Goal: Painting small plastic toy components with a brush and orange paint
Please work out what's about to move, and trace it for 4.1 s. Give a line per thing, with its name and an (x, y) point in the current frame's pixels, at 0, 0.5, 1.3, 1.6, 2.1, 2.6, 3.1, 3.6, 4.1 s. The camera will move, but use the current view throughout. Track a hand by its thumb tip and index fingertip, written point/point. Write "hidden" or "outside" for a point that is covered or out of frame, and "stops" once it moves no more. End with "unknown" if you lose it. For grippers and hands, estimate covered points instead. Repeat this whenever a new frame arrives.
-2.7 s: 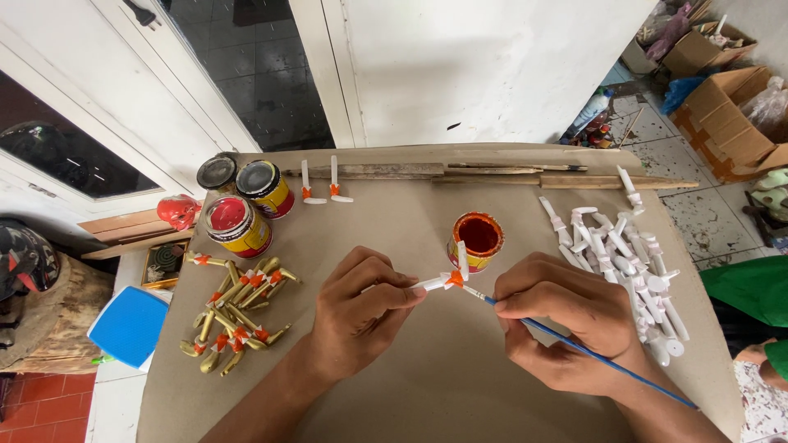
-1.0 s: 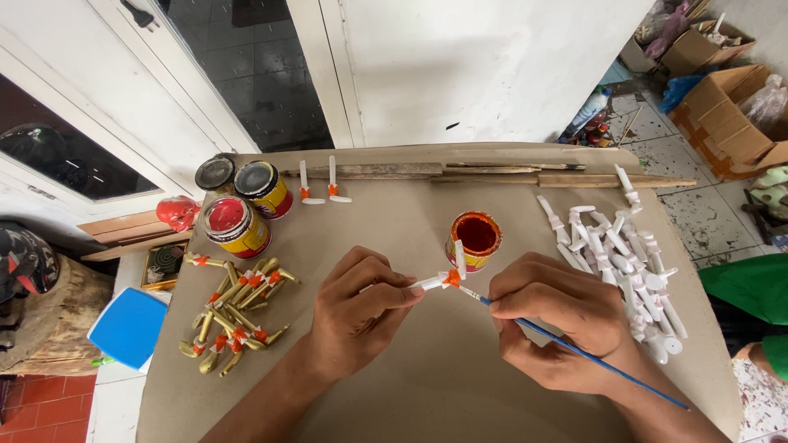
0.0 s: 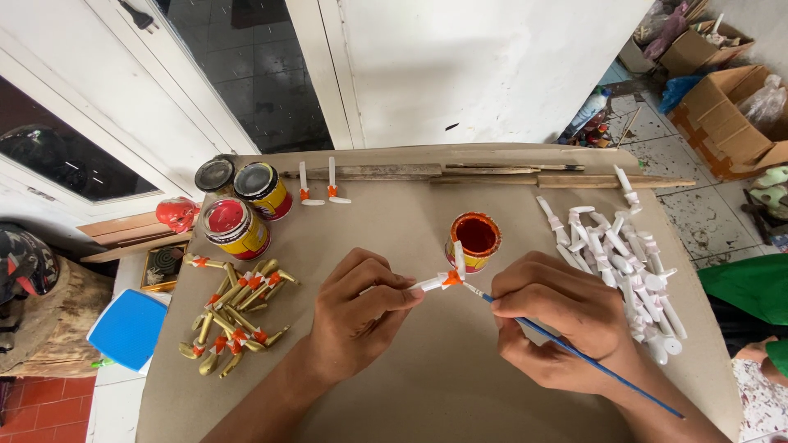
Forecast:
blue-handled paintbrush: (573, 349) (572, 350) (572, 344) (575, 346) (580, 338) (581, 338) (583, 340) (600, 341) (590, 354)
white plastic toy leg with orange band: (448, 278) (448, 278) (447, 278) (445, 276) (449, 280) (449, 280) (448, 281) (438, 269) (432, 263)
left hand: (418, 294)/(416, 299) (418, 294)/(416, 300) (416, 294)/(416, 297) (416, 293)/(416, 297) (416, 295)/(419, 299) (417, 294)/(417, 299) (417, 294)/(417, 299) (424, 288)/(411, 286) (419, 282)/(405, 279)
right hand: (501, 304)/(503, 311) (505, 306)/(504, 314) (500, 302)/(503, 308) (505, 308)/(507, 314) (499, 302)/(506, 307) (501, 303)/(507, 308) (503, 305)/(509, 311) (522, 306)/(529, 307) (516, 314)/(524, 315)

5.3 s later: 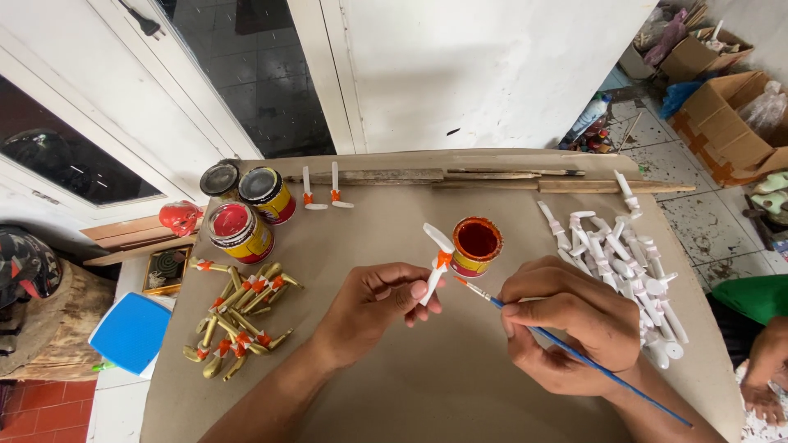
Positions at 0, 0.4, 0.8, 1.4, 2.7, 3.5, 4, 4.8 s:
blue-handled paintbrush: (573, 352) (572, 350) (574, 349) (574, 351) (571, 354) (571, 360) (569, 360) (591, 340)
white plastic toy leg with orange band: (440, 266) (439, 271) (444, 278) (444, 279) (445, 281) (445, 280) (447, 282) (436, 264)
left hand: (425, 285)/(443, 288) (432, 299)/(440, 292) (434, 304)/(444, 301) (434, 305)/(448, 301) (433, 306)/(449, 302) (434, 305)/(445, 301) (435, 308)/(441, 304) (427, 294)/(431, 287)
right hand: (507, 311)/(512, 314) (497, 319)/(506, 313) (498, 315)/(509, 311) (495, 313)/(511, 311) (495, 315)/(510, 313) (493, 320)/(511, 321) (497, 315)/(510, 317) (516, 306)/(525, 300)

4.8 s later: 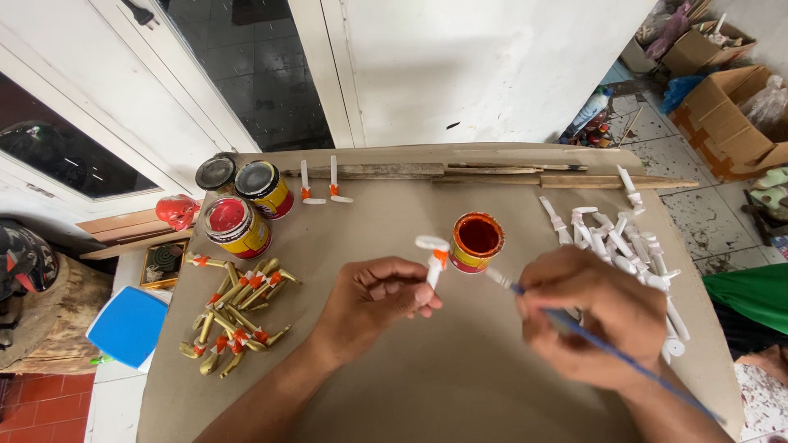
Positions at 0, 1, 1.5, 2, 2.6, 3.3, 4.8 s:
blue-handled paintbrush: (597, 342) (513, 236) (516, 236) (569, 212) (513, 226) (546, 219) (537, 226)
right hand: (520, 307)/(529, 301) (488, 235)/(494, 238) (490, 236)/(493, 237) (529, 206)/(535, 222) (478, 232)/(491, 234) (513, 226)/(509, 213) (505, 231)/(495, 221)

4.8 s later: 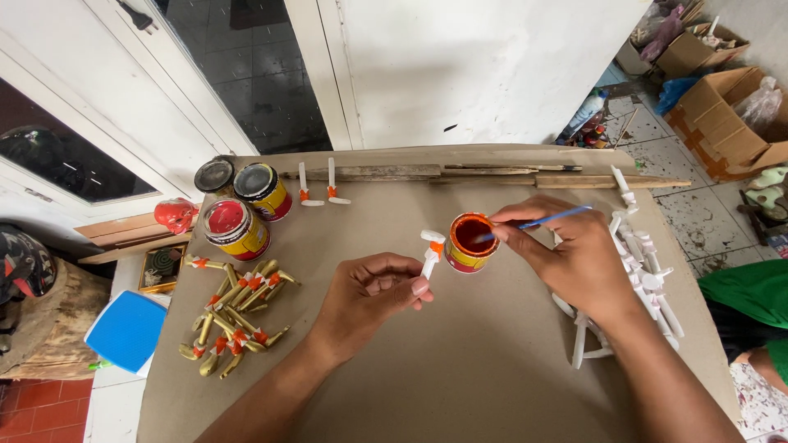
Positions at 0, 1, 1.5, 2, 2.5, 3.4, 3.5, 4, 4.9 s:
blue-handled paintbrush: (532, 224) (550, 213) (541, 213) (543, 215) (565, 214) (560, 287) stops
right hand: (500, 229)/(490, 220) (515, 220)/(517, 217) (508, 216)/(509, 214) (510, 215)/(511, 215) (527, 217)/(524, 214) (501, 287)/(513, 272) (500, 287)/(510, 272) stops

